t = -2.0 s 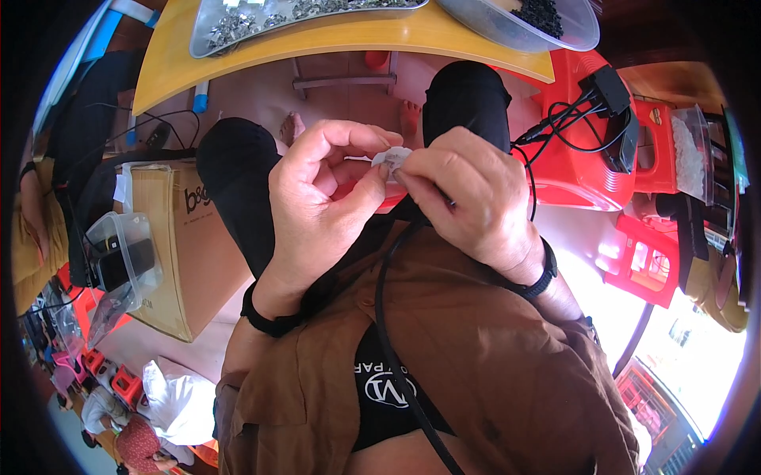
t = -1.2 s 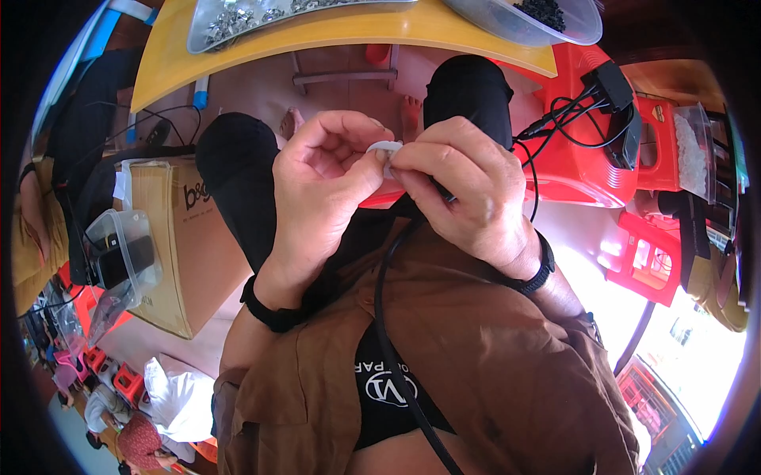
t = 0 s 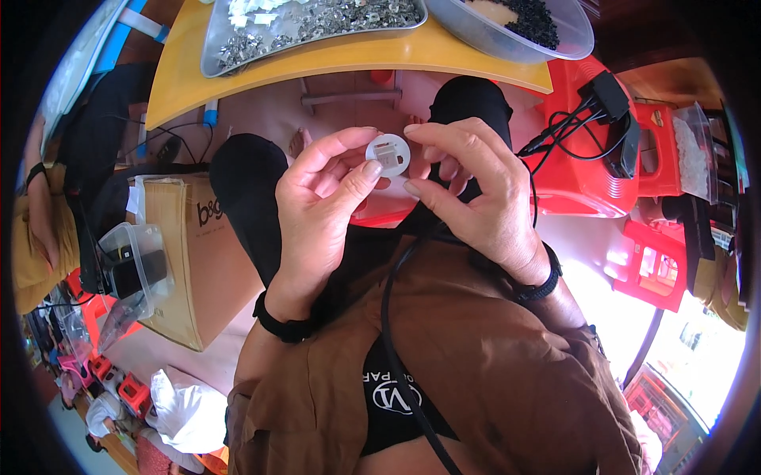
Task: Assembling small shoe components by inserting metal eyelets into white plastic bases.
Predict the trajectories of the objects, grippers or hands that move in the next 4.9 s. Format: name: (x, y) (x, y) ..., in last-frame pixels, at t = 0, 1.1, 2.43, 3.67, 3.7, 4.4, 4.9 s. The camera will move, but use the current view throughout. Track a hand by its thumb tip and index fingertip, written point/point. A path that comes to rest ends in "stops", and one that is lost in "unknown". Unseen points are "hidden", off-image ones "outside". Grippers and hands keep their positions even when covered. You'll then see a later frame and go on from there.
round white plastic base: (388, 156) (387, 160) (336, 144) (421, 184) (421, 183) (417, 182) (417, 176)
left hand: (377, 166)/(372, 132) (377, 182)/(374, 139) (321, 155)/(321, 125) (407, 162)/(413, 158) (405, 162)/(411, 160) (405, 173)/(401, 158) (411, 188)/(393, 136)
right hand: (420, 182)/(414, 133) (410, 176)/(409, 152) (494, 28)/(483, 18) (420, 168)/(415, 137) (419, 168)/(414, 137) (429, 169)/(420, 158) (440, 165)/(436, 155)

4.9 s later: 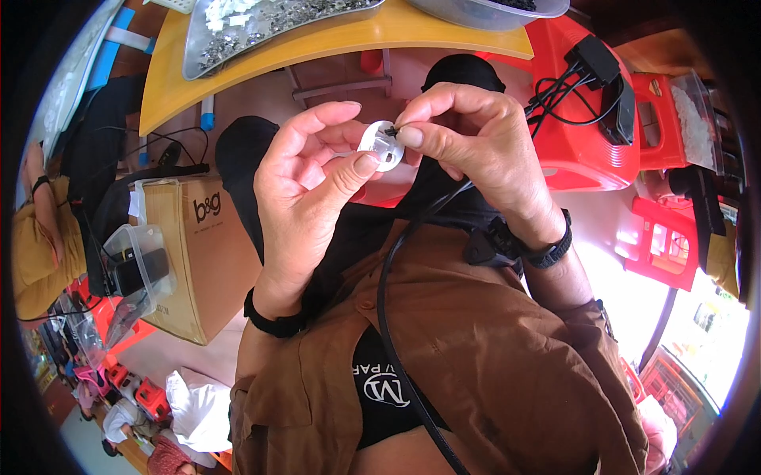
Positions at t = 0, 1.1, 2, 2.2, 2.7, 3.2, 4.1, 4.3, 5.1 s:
round white plastic base: (380, 146) (385, 142) (382, 129) (381, 129) (388, 131) (387, 139) (384, 120) (387, 124) (382, 137)
small black plastic insert: (391, 131) (388, 129) (379, 122) (380, 123) (386, 135) (384, 144) (382, 123) stops
left hand: (374, 158)/(354, 110) (380, 156)/(369, 126) (378, 148)/(361, 120) (376, 145)/(358, 114) (379, 151)/(365, 124) (378, 152)/(360, 136) (378, 143)/(358, 115) (379, 147)/(358, 118) (374, 153)/(355, 137)
right hand: (402, 132)/(401, 124) (398, 134)/(404, 125) (389, 127)/(396, 109) (396, 132)/(397, 111) (398, 137)/(401, 117) (394, 144)/(396, 126) (387, 129)/(388, 99) (395, 134)/(394, 104) (385, 145)/(389, 123)

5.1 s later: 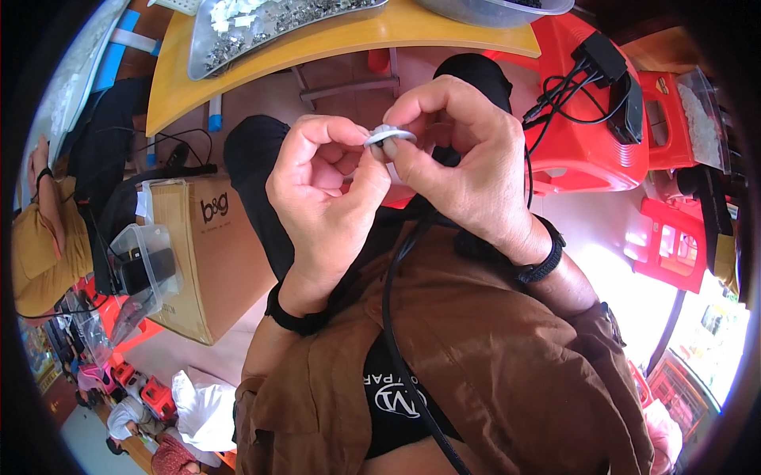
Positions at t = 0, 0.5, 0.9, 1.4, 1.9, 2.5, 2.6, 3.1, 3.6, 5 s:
round white plastic base: (389, 135) (396, 127) (396, 135) (410, 139) (392, 131) (397, 149) (397, 144) (390, 149) (380, 148) hidden
small black plastic insert: (391, 126) (391, 126) (391, 140) (413, 143) (389, 131) hidden hidden hidden (378, 145) hidden
left hand: (380, 152)/(362, 135) (384, 147)/(364, 124) (385, 155)/(369, 128) (403, 160)/(393, 144) (383, 150)/(370, 120) (381, 162)/(369, 149) (384, 162)/(373, 148) (382, 165)/(355, 144) (370, 153)/(352, 129) (362, 146)/(353, 123)
right hand: (392, 143)/(396, 121) (393, 133)/(392, 108) (408, 145)/(400, 119) (429, 148)/(427, 130) (405, 135)/(410, 114) (406, 158)/(421, 142) (410, 156)/(417, 135) (415, 159)/(424, 152) (392, 164)/(406, 143) unknown

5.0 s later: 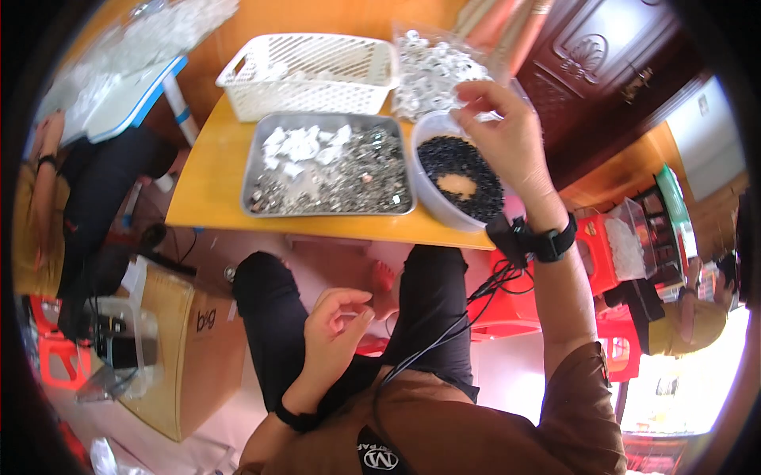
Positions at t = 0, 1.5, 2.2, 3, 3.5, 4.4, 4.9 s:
round white plastic base: hidden (361, 300) (343, 295) (339, 294) (345, 294) (347, 293) (364, 301)
small metal eyelet: hidden hidden hidden hidden hidden (357, 245) (379, 310)
left hand: (371, 317)/(366, 298) (354, 304)/(363, 282) (331, 298)/(340, 274) (329, 298)/(334, 277) (336, 297)/(341, 274) (345, 303)/(338, 273) (364, 315)/(356, 284)
right hand: (457, 113)/(461, 94) (383, 303)/(373, 298) (375, 175)/(361, 165) (366, 175)/(362, 172) (366, 175)/(364, 169) (369, 245)/(363, 235) (387, 313)/(382, 306)

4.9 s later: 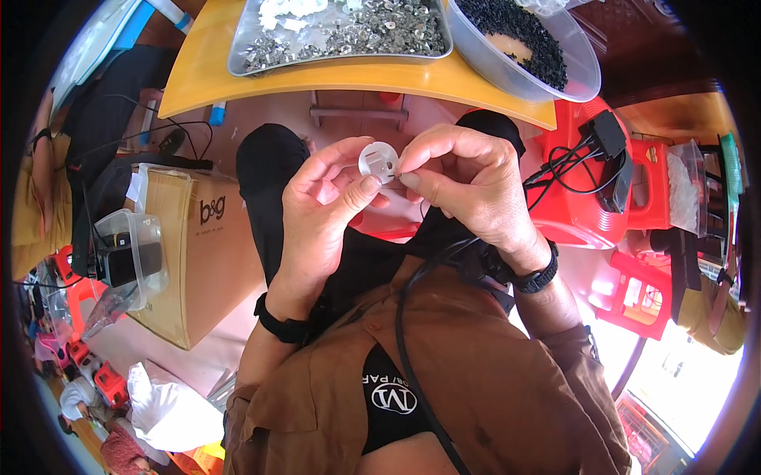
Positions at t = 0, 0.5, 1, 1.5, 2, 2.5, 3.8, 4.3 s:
round white plastic base: (378, 163) (399, 176) (413, 194) (420, 195) (428, 199) (433, 204) (432, 206) (419, 205)
small metal eyelet: (397, 173) (403, 186) (422, 208) (441, 202) (447, 200) (436, 206) (431, 206) (420, 203)
left hand: (376, 181)/(369, 140) (389, 189)/(391, 152) (398, 202)/(407, 169) (415, 199)/(407, 154) (418, 209)/(416, 172) (424, 223)/(425, 182) (425, 215)/(428, 184) (411, 199)/(416, 179)
right hand: (408, 179)/(401, 168) (432, 195)/(425, 180) (445, 214)/(439, 201) (456, 209)/(454, 199) (464, 198)/(469, 189) (453, 203)/(452, 195) (447, 209)/(454, 210) (439, 220)/(450, 192)

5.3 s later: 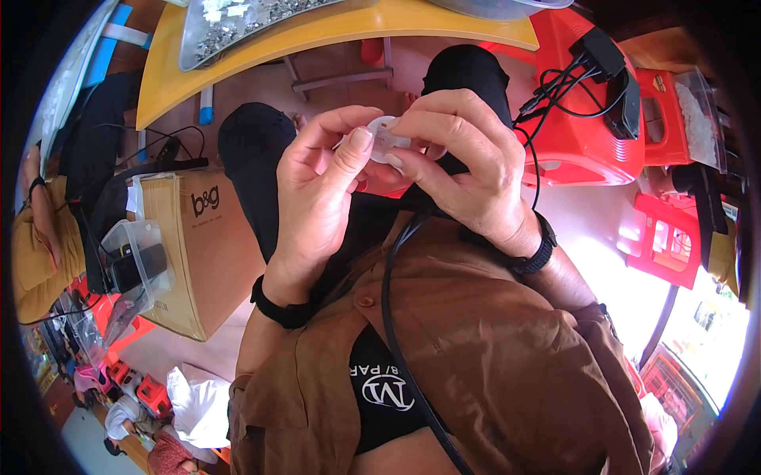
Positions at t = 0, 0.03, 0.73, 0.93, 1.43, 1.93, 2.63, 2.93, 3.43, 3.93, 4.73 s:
round white plastic base: (386, 139) (386, 139) (387, 131) (383, 125) (384, 124) (382, 124) (380, 128) (372, 121) (366, 135) (377, 128) (380, 128)
left hand: (361, 132)/(376, 115) (360, 131)/(375, 114) (373, 140)/(368, 111) (373, 139)/(369, 114) (374, 138)/(366, 111) (369, 137)/(365, 113) (364, 134)/(363, 105) (361, 127)/(361, 104) (356, 131)/(348, 117) (347, 123)/(360, 101) (352, 126)/(363, 104)
right hand: (398, 153)/(401, 121) (398, 154)/(401, 122) (401, 130)/(405, 116) (395, 126)/(396, 114) (390, 125)/(395, 111) (383, 132)/(393, 113) (389, 155)/(388, 124) (395, 153)/(386, 123) (382, 127)/(389, 110) (385, 115)/(395, 111) (401, 108)/(393, 106)

